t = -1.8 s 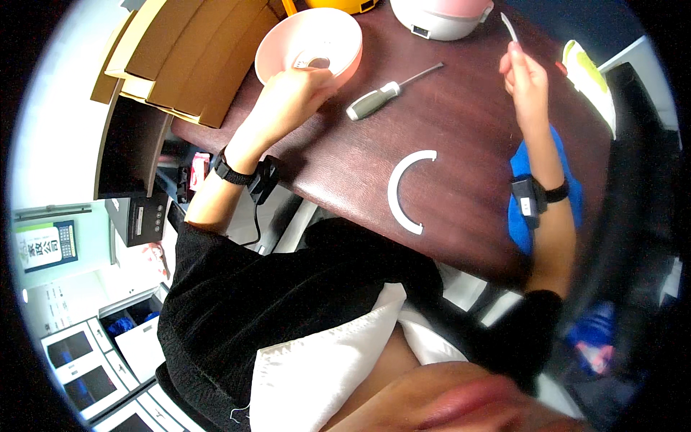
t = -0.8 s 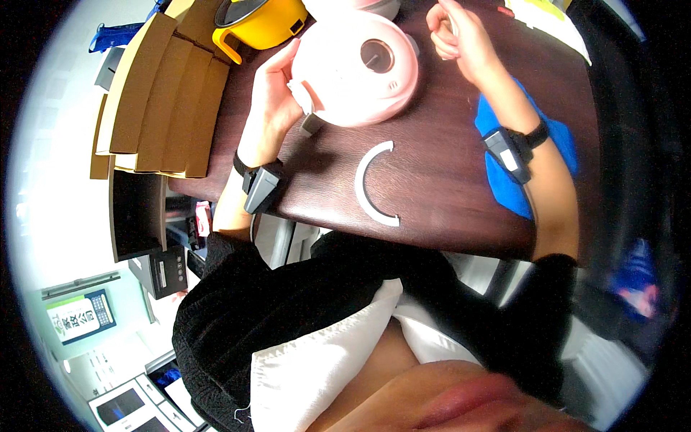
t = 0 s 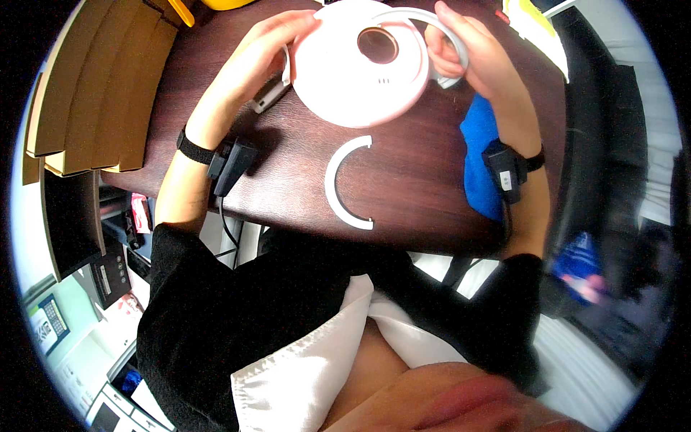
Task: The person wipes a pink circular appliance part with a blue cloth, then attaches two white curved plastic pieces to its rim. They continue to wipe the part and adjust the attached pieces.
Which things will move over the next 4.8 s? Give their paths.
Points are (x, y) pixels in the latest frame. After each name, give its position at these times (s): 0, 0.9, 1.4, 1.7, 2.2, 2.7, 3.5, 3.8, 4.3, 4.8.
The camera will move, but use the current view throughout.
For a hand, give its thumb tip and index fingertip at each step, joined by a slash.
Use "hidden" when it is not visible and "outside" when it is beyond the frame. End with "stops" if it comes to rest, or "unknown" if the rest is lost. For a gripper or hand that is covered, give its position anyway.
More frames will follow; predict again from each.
pink round appliance lid: (361, 65) (373, 79) (370, 78) (370, 78) (370, 79) (373, 76) (383, 78) (387, 78) (392, 76) (386, 75)
white curved plastic handle: (437, 22) (371, 43) (375, 42) (373, 42) (376, 49) (378, 47) (383, 38) (385, 32) (393, 22) (388, 37)
left hand: (308, 12)/(323, 15) (327, 39)/(341, 23) (335, 60)/(342, 42) (343, 61)/(339, 47) (339, 68)/(330, 59) (343, 67)/(334, 59) (343, 63)/(335, 58) (341, 64)/(332, 58) (339, 63)/(333, 58) (331, 59)/(329, 55)
right hand: (435, 8)/(429, 51) (366, 35)/(400, 62) (375, 32)/(416, 64) (376, 28)/(414, 58) (379, 35)/(409, 65) (378, 31)/(404, 58) (380, 28)/(401, 41) (392, 10)/(401, 41) (439, 59)/(439, 51) (437, 66)/(439, 57)

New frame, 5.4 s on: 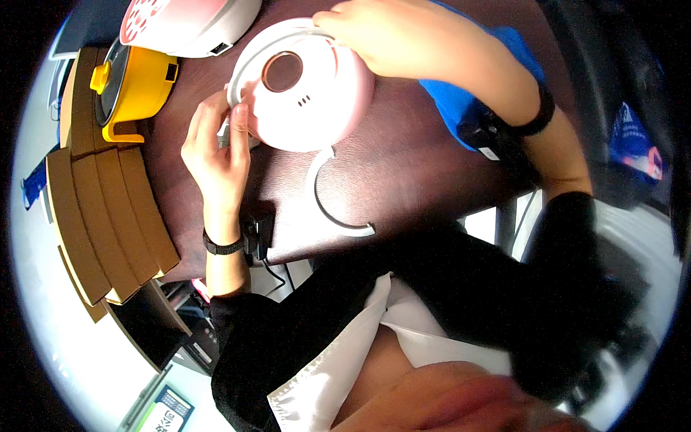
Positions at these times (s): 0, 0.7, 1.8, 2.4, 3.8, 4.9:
pink round appliance lid: (304, 86) (307, 90) (309, 86) (310, 90) (308, 94) (288, 103)
white curved plastic handle: (262, 37) (266, 34) (322, 114) (323, 121) (323, 122) (296, 129)
left hand: (241, 104)/(235, 95) (237, 106)/(231, 92) (257, 124)/(258, 94) (273, 137)/(260, 104) (274, 146)/(259, 108) (280, 140)/(256, 103)
right hand: (332, 43)/(330, 33) (349, 40)/(350, 40) (350, 52)/(369, 78) (349, 56)/(375, 88) (349, 44)/(375, 76) (330, 144)/(307, 109)

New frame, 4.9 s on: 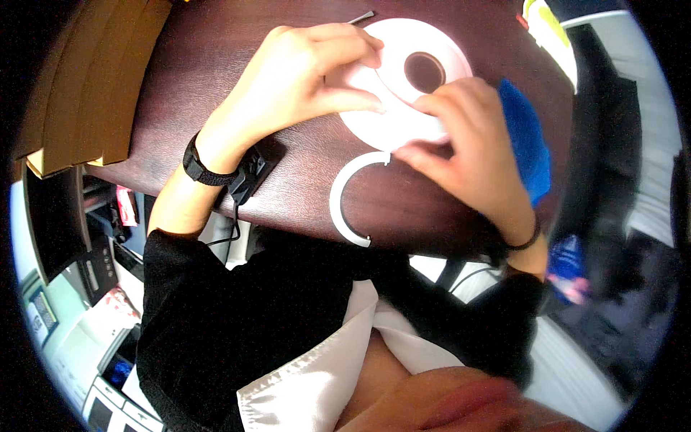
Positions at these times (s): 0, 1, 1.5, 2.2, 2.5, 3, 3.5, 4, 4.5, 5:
pink round appliance lid: (406, 85) (390, 84) (395, 84) (393, 85) (402, 85) (403, 82) (397, 85) (394, 83) stops
white curved plastic handle: (393, 110) (384, 94) (394, 101) (395, 97) (412, 112) (420, 120) (415, 120) (413, 120) stops
white curved plastic handle: (335, 192) (335, 192) (335, 192) (335, 192) (335, 192) (335, 192) (335, 192) (324, 176) (334, 182) (346, 184)
left hand: (364, 105)/(370, 59) (366, 98)/(383, 46) (368, 95)/(384, 47) (368, 89)/(383, 44) (363, 86)/(384, 45) (365, 90)/(382, 51) (369, 91)/(387, 50) (374, 84)/(385, 53) (381, 86)/(386, 58) (380, 74)/(384, 58)
right hand: (411, 144)/(427, 106) (386, 110)/(390, 92) (392, 110)/(397, 91) (393, 104)/(399, 73) (417, 124)/(433, 97) (499, 109)/(503, 110) (382, 183)/(383, 156) (387, 163)/(390, 150) (390, 160)/(394, 154) (401, 165)/(406, 157)

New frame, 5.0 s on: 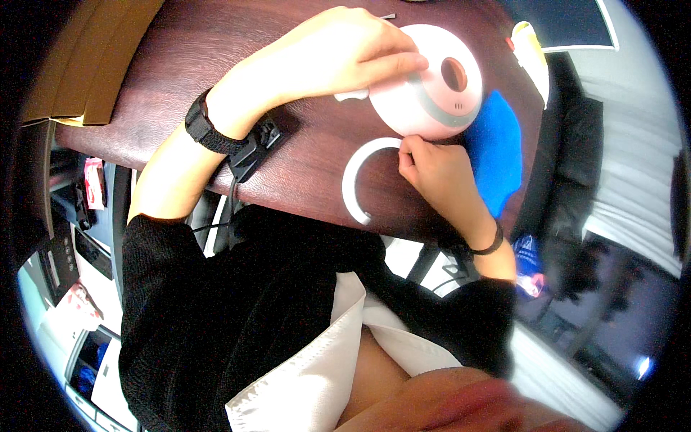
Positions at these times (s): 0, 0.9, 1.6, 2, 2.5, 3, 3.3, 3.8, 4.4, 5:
pink round appliance lid: (425, 82) (425, 82) (429, 82) (424, 80) (427, 82) (428, 84) (431, 86) (429, 86) (436, 86) (442, 91)
white curved plastic handle: (352, 167) (396, 99) (442, 22) (442, 23) (442, 28) (442, 32) (446, 34) (444, 34) (455, 36) (475, 48)
left hand: (425, 70)/(418, 56) (430, 49)/(419, 56) (413, 48)/(421, 25) (410, 65)/(410, 34) (409, 57)/(415, 33) (409, 62)/(412, 34) (412, 66)/(414, 35) (413, 70)/(413, 35) (418, 74)/(417, 40) (417, 67)/(431, 41)
right hand: (401, 155)/(407, 148) (412, 156)/(422, 154) (474, 42)/(474, 31) (468, 38)/(472, 33) (476, 44)/(471, 36) (476, 46)/(467, 34) (479, 49)/(469, 35) (476, 51)/(467, 36) (469, 48)/(461, 36) (479, 66)/(474, 76)

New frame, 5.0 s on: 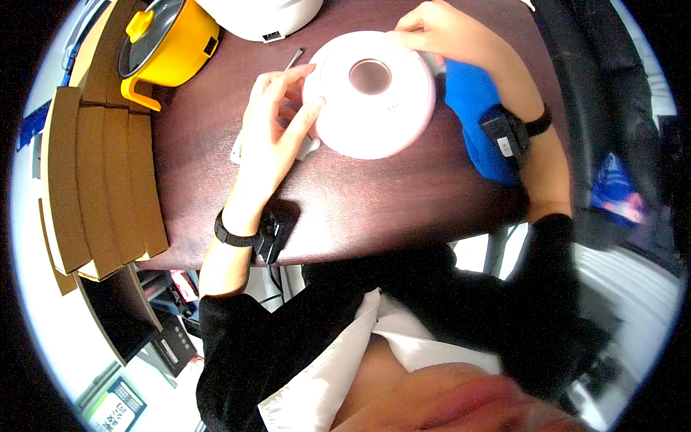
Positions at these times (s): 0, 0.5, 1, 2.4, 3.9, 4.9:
pink round appliance lid: (369, 95) (354, 110) (357, 113) (355, 111) (354, 115) (352, 117)
white curved plastic handle: (376, 130) (352, 149) (352, 153) (348, 154) stops
white curved plastic handle: (349, 38) (348, 51) (355, 51) (355, 50) (354, 55) (351, 57)
left hand: (319, 101)/(312, 69) (319, 112)/(310, 82) (346, 128)/(311, 82) (338, 130)/(307, 82) (338, 130)/(306, 81) (345, 129)/(306, 63)
right hand: (386, 40)/(404, 48) (383, 69)/(415, 81) (398, 89)/(429, 90) (389, 152)/(380, 55) (390, 156)/(377, 77) (384, 159)/(387, 65)

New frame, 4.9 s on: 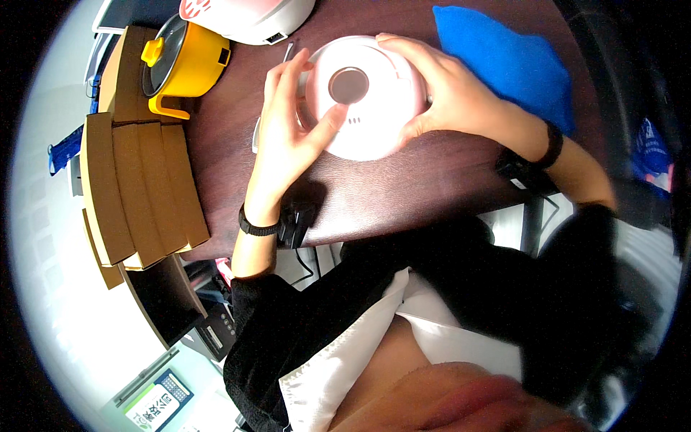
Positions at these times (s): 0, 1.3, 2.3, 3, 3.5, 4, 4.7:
pink round appliance lid: (360, 99) (360, 97) (363, 98) (370, 104) (372, 108) (373, 111) (372, 114)
white curved plastic handle: (357, 138) (357, 133) (358, 137) (381, 134) (382, 136) (382, 137) (370, 152)
white curved plastic handle: (348, 42) (348, 38) (354, 33) (365, 41) (368, 47) (370, 51) (363, 52)
left hand: (352, 111)/(308, 56) (361, 111)/(315, 39) (359, 74)/(325, 30) (377, 143)/(345, 34) (380, 147)/(352, 40) (381, 148)/(356, 45) (370, 165)/(350, 47)
right hand: (400, 136)/(384, 44) (391, 66)/(382, 45) (392, 65)/(382, 40) (397, 64)/(393, 55) (399, 67)/(405, 64) (403, 75)/(407, 68) (402, 76)/(402, 69)

